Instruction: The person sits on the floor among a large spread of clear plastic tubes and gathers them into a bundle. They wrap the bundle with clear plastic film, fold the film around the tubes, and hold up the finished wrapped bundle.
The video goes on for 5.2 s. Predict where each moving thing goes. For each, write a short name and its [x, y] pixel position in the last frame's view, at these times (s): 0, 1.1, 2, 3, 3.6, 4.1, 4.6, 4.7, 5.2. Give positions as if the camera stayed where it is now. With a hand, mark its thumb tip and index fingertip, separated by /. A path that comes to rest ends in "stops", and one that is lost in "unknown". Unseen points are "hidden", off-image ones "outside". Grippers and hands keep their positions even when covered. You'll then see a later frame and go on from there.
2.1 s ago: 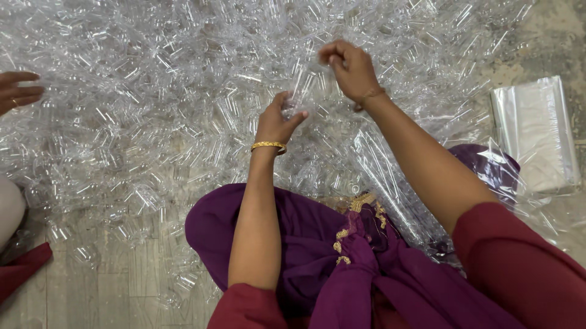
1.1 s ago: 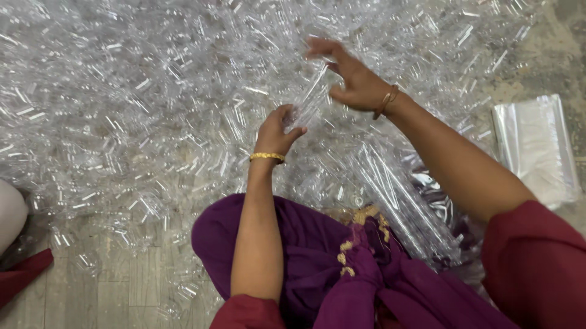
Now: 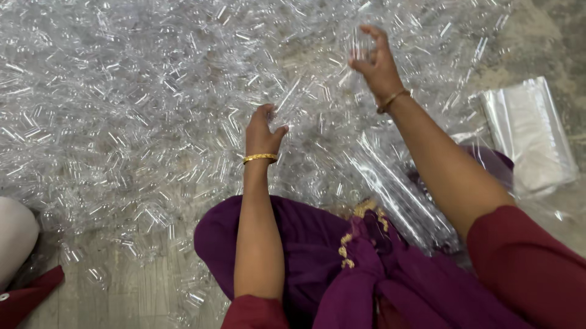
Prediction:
stack of clear plastic cups: [288, 99] [259, 61] [311, 77] [329, 71] [362, 82] outside [526, 261] [523, 259] [458, 190]
clear plastic bag holding cup stacks: [421, 194] [421, 194] [421, 194] [421, 194] [421, 194] [413, 192] [422, 193] [426, 193] [465, 191]
left hand: [287, 127]/[270, 106] [289, 106]/[270, 79] [315, 130]/[297, 89] [323, 138]/[312, 95] [370, 125]/[349, 82] [528, 253]/[528, 247] [500, 213]/[504, 206] [502, 210]/[506, 207] outside
right hand: [351, 62]/[363, 27] [321, 137]/[312, 115] [327, 140]/[319, 117] [345, 78]/[349, 46] [363, 144]/[369, 114] [577, 247]/outside [579, 308]/outside [574, 305]/outside [525, 231]/[534, 205]

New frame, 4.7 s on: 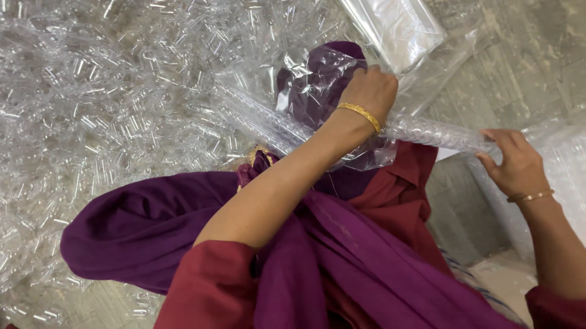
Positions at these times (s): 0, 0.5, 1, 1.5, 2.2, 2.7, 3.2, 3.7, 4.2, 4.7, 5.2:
stack of clear plastic cups: [430, 133] [334, 94] hidden hidden hidden hidden hidden hidden hidden hidden hidden
stack of clear plastic cups: hidden hidden hidden hidden [133, 84] [195, 90] [203, 91] [216, 83] [196, 77] [199, 76] [205, 68]
clear plastic bag holding cup stacks: [311, 110] [328, 92] [326, 99] [270, 112] stops
left hand: [382, 96]/[385, 92] [479, 90]/[481, 79] [336, 52]/[339, 37] [123, 126]/[107, 116] [147, 77]/[113, 71] [214, 87]/[175, 59] [216, 93]/[191, 77] [222, 91]/[213, 74] [215, 83]/[177, 57] [220, 91]/[181, 59] [218, 98]/[185, 65]
right hand: [478, 154]/[486, 134] [399, 107]/[399, 78] [429, 58]/[425, 54] outside [249, 80]/[248, 65] [249, 18]/outside [233, 64]/[242, 49] [227, 62]/[198, 42] [230, 16]/[226, 2] [219, 15]/[215, 3] [211, 18]/[209, 24]

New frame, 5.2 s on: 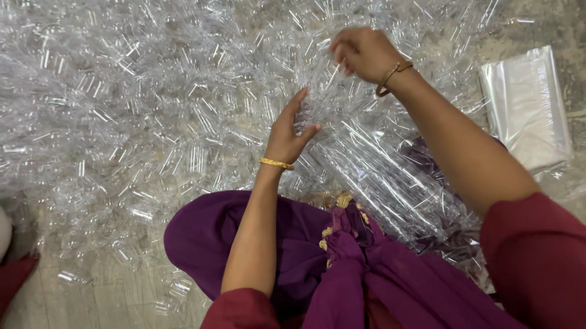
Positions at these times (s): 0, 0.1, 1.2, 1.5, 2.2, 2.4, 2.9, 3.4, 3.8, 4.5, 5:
stack of clear plastic cups: [318, 93] [312, 93] [291, 93] [304, 86] [302, 77] [268, 83] [279, 94] [276, 80] [287, 86] [293, 66] [284, 32]
left hand: [320, 127]/[305, 87] [312, 124]/[296, 86] [273, 131]/[268, 97] [297, 135]/[288, 96] [299, 127]/[286, 93] [257, 132]/[244, 97] [254, 140]/[249, 104] [254, 135]/[246, 100] [243, 136]/[248, 104] [259, 132]/[252, 98] [282, 106]/[260, 75]
right hand: [344, 49]/[338, 53] [346, 40]/[342, 40] [370, 56]/[375, 19] [322, 57]/[331, 14] [326, 54]/[327, 46] [306, 93]/[323, 81] [337, 57]/[314, 37] [321, 86]/[319, 65] [339, 53]/[334, 38] [343, 23]/[338, 4] [294, 122]/[285, 91]

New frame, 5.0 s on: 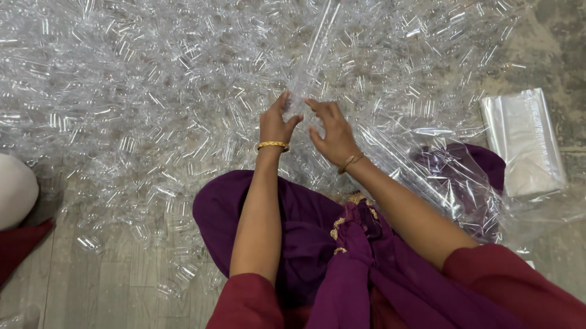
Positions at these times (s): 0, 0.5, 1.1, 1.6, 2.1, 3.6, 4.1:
stack of clear plastic cups: [313, 55] [324, 56] [331, 59] [328, 58] [311, 48] [526, 256] [464, 196]
clear plastic bag holding cup stacks: [428, 181] [428, 181] [428, 181] [428, 181] [428, 181] [468, 200] [438, 179]
left hand: [302, 118]/[287, 90] [303, 120]/[290, 92] [301, 123]/[291, 94] [296, 122]/[288, 93] [315, 111]/[311, 85] [547, 211]/[559, 211] outside
right hand: [313, 129]/[309, 101] [307, 132]/[302, 106] [322, 106]/[341, 67] [348, 75]/[367, 43] [315, 128]/[315, 102] [570, 316]/outside [573, 276]/outside

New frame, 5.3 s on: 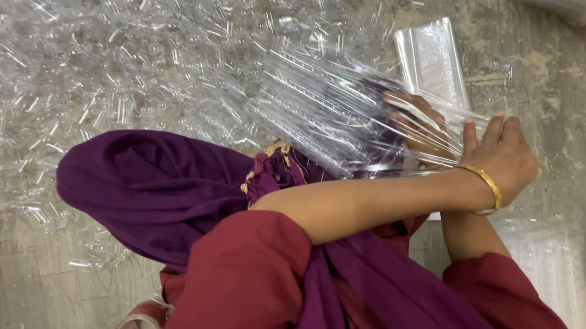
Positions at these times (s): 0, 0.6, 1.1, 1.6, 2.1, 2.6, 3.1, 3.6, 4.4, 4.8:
stack of clear plastic cups: hidden hidden hidden hidden [205, 69] [223, 50] [223, 43] [208, 51] [230, 50] [226, 43]
clear plastic bag holding cup stacks: [353, 111] [344, 130] [320, 122] [313, 126] stops
left hand: [509, 165]/[511, 141] [325, 80]/[313, 81] [322, 93]/[320, 83] [259, 23]/[262, 17] [208, 72]/[207, 57] [229, 60]/[222, 51] [227, 64]/[210, 47] [215, 69]/[195, 51] [229, 78]/[216, 50] [223, 75]/[212, 45]
right hand: [394, 120]/[396, 97] [420, 115]/[428, 96] [319, 28]/outside [338, 46]/[345, 41] [353, 2]/[345, 1] [228, 32]/[222, 33] [241, 28]/[237, 19] [255, 4]/[259, 7] [238, 22]/[239, 24] [315, 8]/outside

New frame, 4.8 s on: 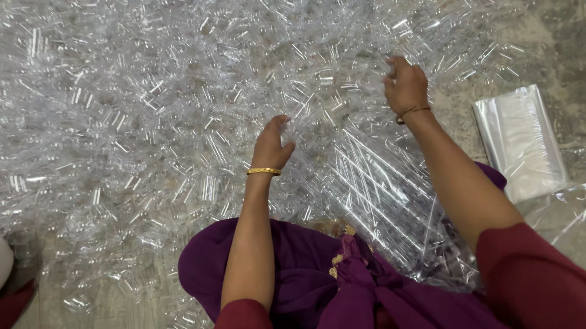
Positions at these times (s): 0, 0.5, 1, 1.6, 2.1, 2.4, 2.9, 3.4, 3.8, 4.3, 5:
stack of clear plastic cups: [298, 114] [296, 110] [297, 107] [312, 111] [304, 105] [313, 104] [316, 98] [325, 105] [320, 82] [317, 74] [326, 91]
right hand: [385, 78]/[388, 58] [382, 42]/[395, 9] [382, 80]/[389, 77] [343, 68]/[344, 89] [384, 77]/[392, 67] [350, 60]/[354, 64] [356, 62]/[375, 49] [360, 56]/[365, 34] [350, 69]/[364, 39] [301, 163]/[302, 126] [316, 146]/[328, 108]

